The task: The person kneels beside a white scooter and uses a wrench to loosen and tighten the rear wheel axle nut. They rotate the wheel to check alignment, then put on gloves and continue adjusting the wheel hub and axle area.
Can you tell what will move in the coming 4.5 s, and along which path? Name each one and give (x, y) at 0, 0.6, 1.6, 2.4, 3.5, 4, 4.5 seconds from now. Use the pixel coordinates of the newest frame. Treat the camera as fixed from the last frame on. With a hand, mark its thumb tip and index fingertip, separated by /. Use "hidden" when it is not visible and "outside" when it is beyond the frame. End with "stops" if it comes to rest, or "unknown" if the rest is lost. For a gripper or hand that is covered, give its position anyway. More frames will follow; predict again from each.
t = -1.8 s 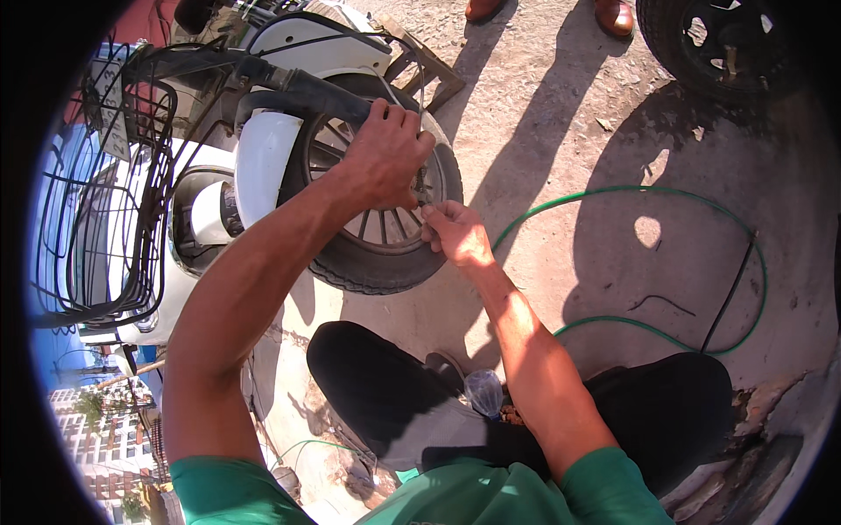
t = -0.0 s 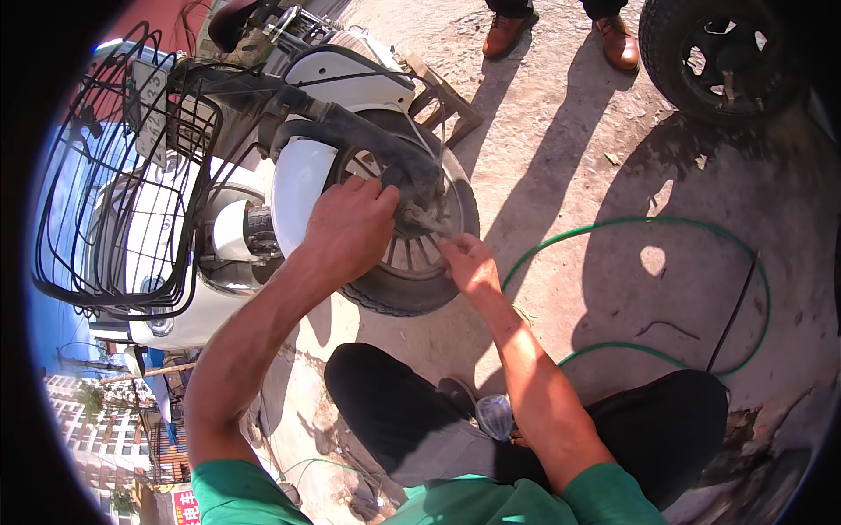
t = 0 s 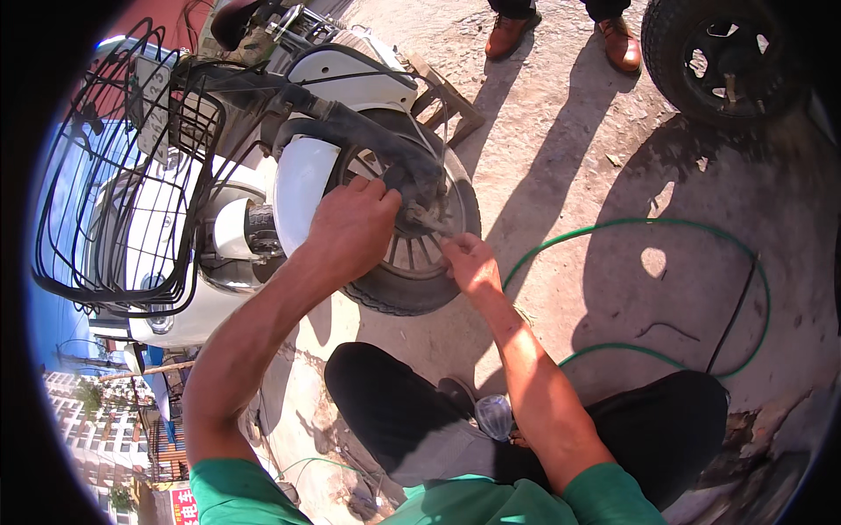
left hand: (381, 219)/(388, 207) (398, 217)/(397, 202) (431, 229)/(444, 180) stops
right hand: (441, 239)/(443, 249) (436, 242)/(446, 250) (443, 237)/(445, 250) (442, 236)/(442, 250) (444, 242)/(456, 246) (450, 234)/(448, 254) (441, 245)/(460, 244)

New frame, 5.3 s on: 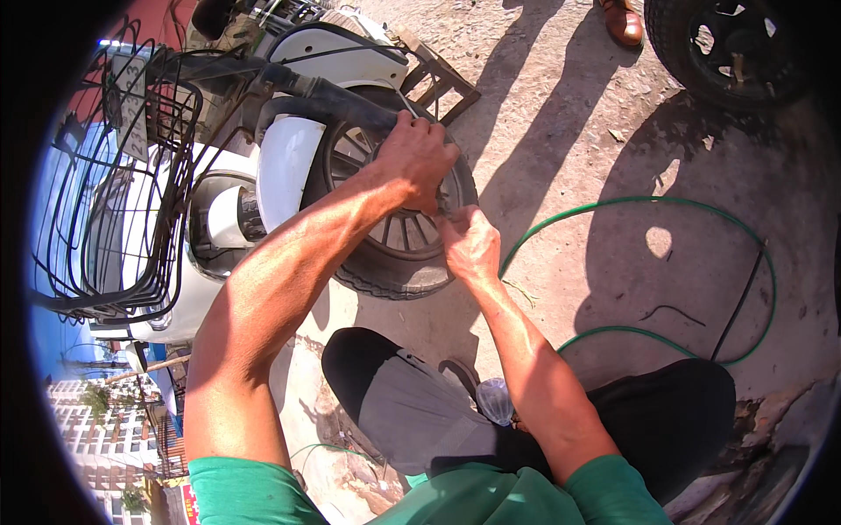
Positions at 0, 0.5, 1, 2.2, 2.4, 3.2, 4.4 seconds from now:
small metal adjuster nut: (444, 215) (448, 215) (448, 216) (448, 213) (444, 213) (421, 213) (421, 213)
left hand: (427, 207)/(439, 155) (421, 204)/(436, 153) (425, 203)/(439, 151) (424, 201)/(439, 151) (488, 222)/(485, 187) (481, 359)/(486, 342) (479, 356)/(488, 333)
right hand: (441, 218)/(453, 222) (446, 211)/(444, 231) (441, 216)/(453, 222) (444, 213)/(447, 227) (450, 210)/(454, 217) (422, 141)/(417, 143) (413, 178)/(412, 182)

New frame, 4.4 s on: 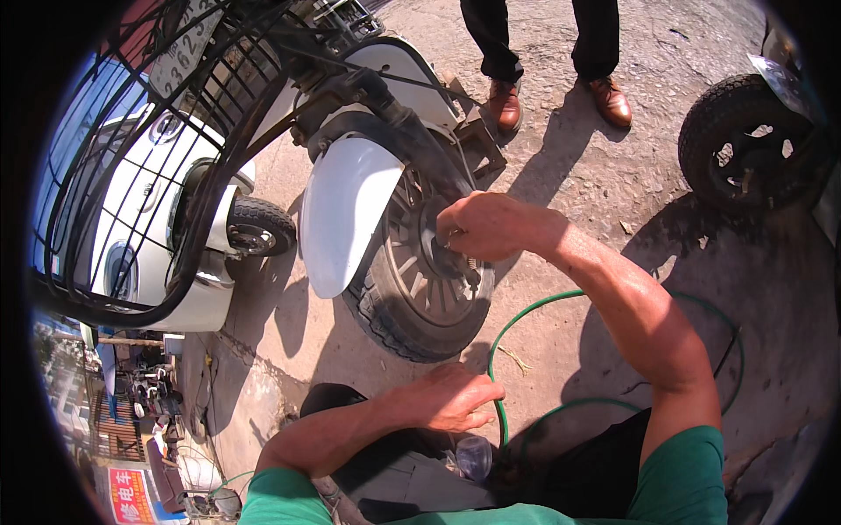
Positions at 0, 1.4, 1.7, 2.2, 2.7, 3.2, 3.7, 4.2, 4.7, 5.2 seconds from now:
spoked scooter front wheel: (423, 257) (423, 257) (423, 257) (429, 253) (428, 263) (428, 263) (428, 263) (428, 263) (428, 263) (436, 277)
left hand: (487, 419)/(496, 398) (460, 435)/(474, 401) (371, 343)/(365, 350) (376, 296)/(362, 266) (463, 434)/(456, 401) (468, 436)/(475, 405) (471, 426)/(473, 396) (476, 413)/(480, 379) (468, 400)/(463, 371) (435, 353)/(419, 303)
right hand: (458, 239)/(452, 242) (483, 223)/(476, 218) (498, 204)/(495, 199) (505, 189)/(507, 187) (507, 184)/(510, 183) (533, 183)/(535, 188) (517, 177)/(517, 179) (520, 180)/(521, 181) (518, 223)/(518, 221) (506, 247)/(507, 231)

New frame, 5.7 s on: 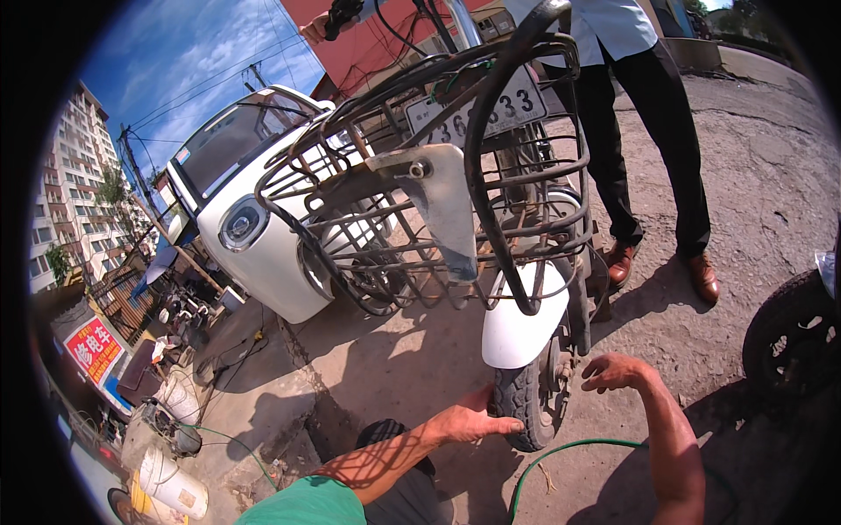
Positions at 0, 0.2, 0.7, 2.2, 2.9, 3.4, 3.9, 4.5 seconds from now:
left hand: (524, 425)/(525, 380) (523, 420)/(523, 403) (523, 445)/(528, 405) (390, 308)/(356, 270) (403, 289)/(370, 251) (445, 333)/(431, 314) (457, 342)/(454, 329) (359, 142)/(360, 143)
right hand: (584, 388)/(588, 377) (580, 394)/(584, 381) (580, 392)/(584, 380) (598, 374)/(601, 372) (606, 368)/(608, 366) (605, 371)/(607, 367) (608, 372)/(610, 370) (672, 245)/(669, 227)

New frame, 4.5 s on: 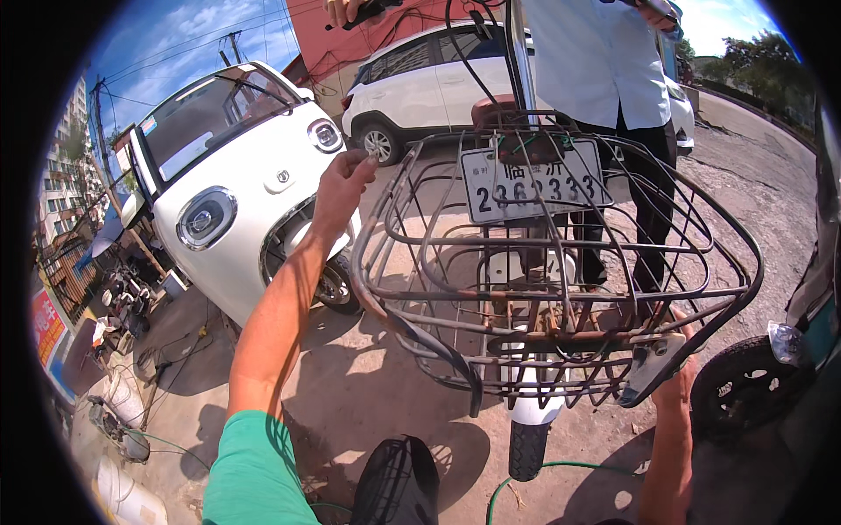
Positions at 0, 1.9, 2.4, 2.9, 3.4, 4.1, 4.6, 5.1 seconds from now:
white scooter with wire basket: (532, 289) (483, 227) (550, 234) (510, 279) (486, 290) (485, 286) (508, 286) (517, 271)
left hand: (370, 162)/(365, 160) (343, 50)/(350, 49) (480, 260)/(490, 230) (318, 233)/(375, 205) (268, 216)/(324, 188) (266, 216)/(324, 189) (290, 232)/(355, 217) (309, 238)/(373, 228)
right hand: (665, 326)/(662, 307) (549, 310)/(565, 264) (517, 295)/(548, 231) (584, 454)/(584, 446) (538, 444)/(540, 446) (535, 428)/(530, 436) (538, 430)/(533, 438) (542, 427)/(533, 434)

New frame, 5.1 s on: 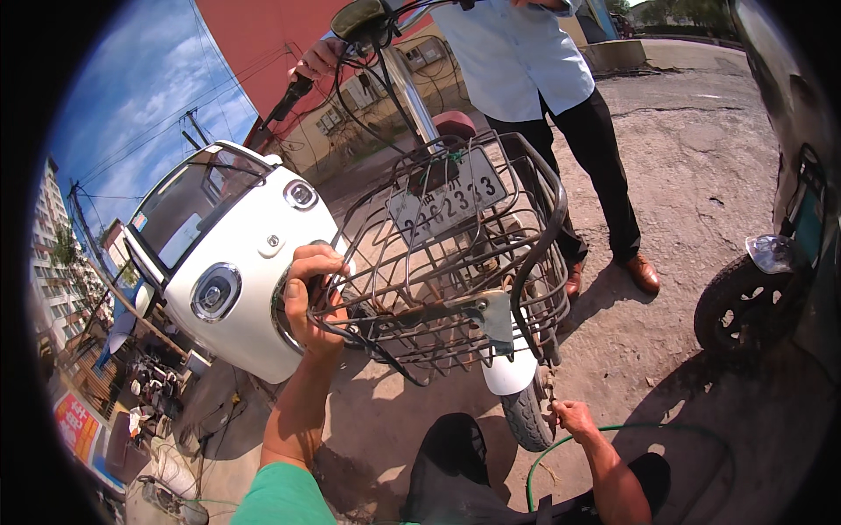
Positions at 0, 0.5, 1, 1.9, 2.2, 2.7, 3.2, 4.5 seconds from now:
white scooter with wire basket: (473, 269) (478, 266) (475, 270) (463, 291) (476, 299) (404, 197) (387, 197) hidden
left hand: (293, 286)/(333, 269) (289, 284)/(331, 267) (291, 282)/(331, 265) (256, 274)/(291, 242) (264, 290)/(302, 249) (378, 326)/(382, 289) (345, 349)/(356, 349) outside
right hand: (554, 402)/(548, 411) (550, 403)/(545, 414) (549, 403)/(548, 412) (548, 407)/(547, 417) (554, 418)/(554, 426) (543, 473)/(543, 479) (388, 461)/(399, 471) (331, 370)/(337, 370)

